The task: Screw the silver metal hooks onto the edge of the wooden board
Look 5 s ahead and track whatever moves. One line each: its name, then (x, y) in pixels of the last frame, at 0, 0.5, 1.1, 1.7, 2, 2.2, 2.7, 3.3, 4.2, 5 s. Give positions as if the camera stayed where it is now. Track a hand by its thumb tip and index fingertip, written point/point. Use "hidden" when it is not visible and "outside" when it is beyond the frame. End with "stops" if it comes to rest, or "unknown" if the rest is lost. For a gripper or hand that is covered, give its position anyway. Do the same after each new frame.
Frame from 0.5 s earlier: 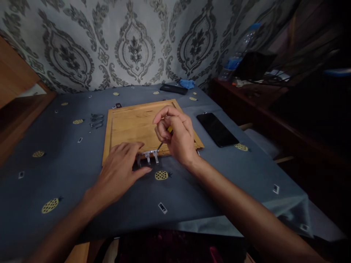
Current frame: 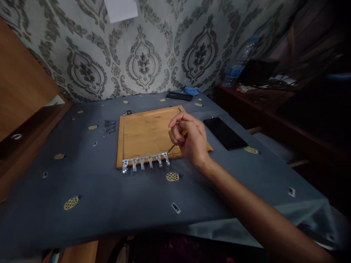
yellow and black screwdriver: (180, 138) (184, 132) (188, 133) (186, 132) (189, 131) (189, 132) (190, 131) (192, 130) (197, 129) (198, 130)
small metal screw: hidden hidden hidden hidden (105, 138) (107, 137) (106, 140) (125, 137) (169, 149) hidden
right hand: (177, 124)/(174, 126) (178, 123)/(175, 125) (184, 122)/(180, 125) (182, 122)/(178, 123) (186, 122)/(183, 124) (187, 122)/(183, 124) (187, 122)/(183, 124) (188, 121)/(185, 124) (190, 121)/(189, 125) (190, 123)/(191, 126)

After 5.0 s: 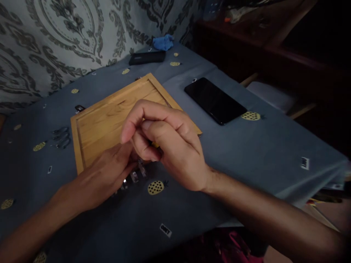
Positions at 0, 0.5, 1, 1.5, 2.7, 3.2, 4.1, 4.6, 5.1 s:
yellow and black screwdriver: (155, 144) hidden hidden hidden hidden hidden (154, 148) (147, 148) (136, 148)
left hand: (139, 159)/(145, 156) (140, 162)/(137, 171) unknown
right hand: (139, 126)/(132, 147) (139, 125)/(136, 147) (141, 125)/(135, 147) (139, 125)/(136, 147) (137, 125)/(142, 145) (139, 125)/(142, 146) (133, 123)/(129, 146) (135, 124)/(120, 143) (130, 117)/(119, 138)

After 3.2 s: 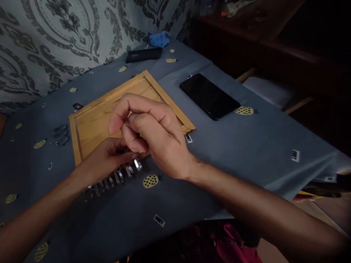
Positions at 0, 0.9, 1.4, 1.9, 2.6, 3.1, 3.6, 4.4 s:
yellow and black screwdriver: hidden (139, 138) (133, 139) (123, 138) (101, 145) (94, 143) (87, 159) (90, 163)
right hand: (126, 117)/(126, 135) (120, 115)/(115, 135) (123, 117)/(107, 133) (118, 110)/(107, 129) (100, 115)/(81, 135) (92, 120)/(75, 134) (79, 153)/(85, 152) (91, 167)/(82, 150)

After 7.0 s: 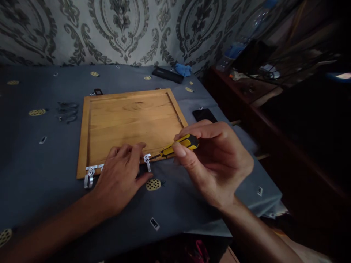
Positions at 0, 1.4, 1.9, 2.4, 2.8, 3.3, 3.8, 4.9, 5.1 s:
yellow and black screwdriver: (177, 148) (182, 143) (176, 145) (169, 153) (160, 144) (208, 142) (184, 148) (166, 150) (186, 154)
right hand: (172, 145)/(184, 144) (166, 142)/(189, 148) (160, 150)/(179, 150) (164, 165)/(158, 146) (144, 154)/(158, 146) (205, 139)/(210, 137) (175, 151)/(183, 143) (148, 153)/(172, 160) (170, 152)/(183, 157)

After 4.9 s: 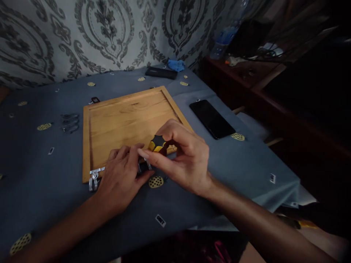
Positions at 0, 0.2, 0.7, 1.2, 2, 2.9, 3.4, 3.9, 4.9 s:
yellow and black screwdriver: (156, 145) (173, 146) (180, 135) (174, 137) (173, 139) (173, 139) (173, 139) (173, 142) (179, 144)
left hand: (148, 166)/(146, 152) (149, 166)/(145, 149) (148, 168)/(144, 148) (148, 168)/(144, 148) (146, 170)/(139, 143) (142, 172)/(140, 145) (146, 175)/(141, 146) (149, 171)/(145, 147) (148, 168)/(145, 147)
right hand: (139, 150)/(162, 154) (157, 146)/(171, 149) (170, 136)/(178, 139) (165, 136)/(172, 139) (164, 137)/(170, 139) (163, 136)/(170, 141) (163, 137)/(170, 142) (163, 140)/(167, 142) (168, 142)/(172, 140)

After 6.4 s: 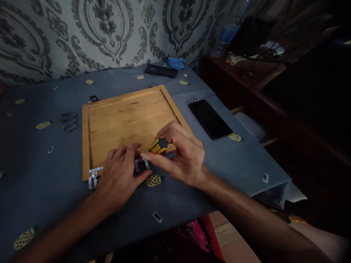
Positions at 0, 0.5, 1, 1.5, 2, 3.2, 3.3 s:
yellow and black screwdriver: (157, 147) (174, 140) (166, 143) (152, 143) (154, 150) (163, 146) (192, 129)
right hand: (142, 151)/(159, 153) (156, 141)/(168, 143) (149, 148)/(160, 147) (140, 154)/(146, 149) (146, 162)/(140, 155) (150, 152)/(164, 150) (176, 138)/(185, 137)

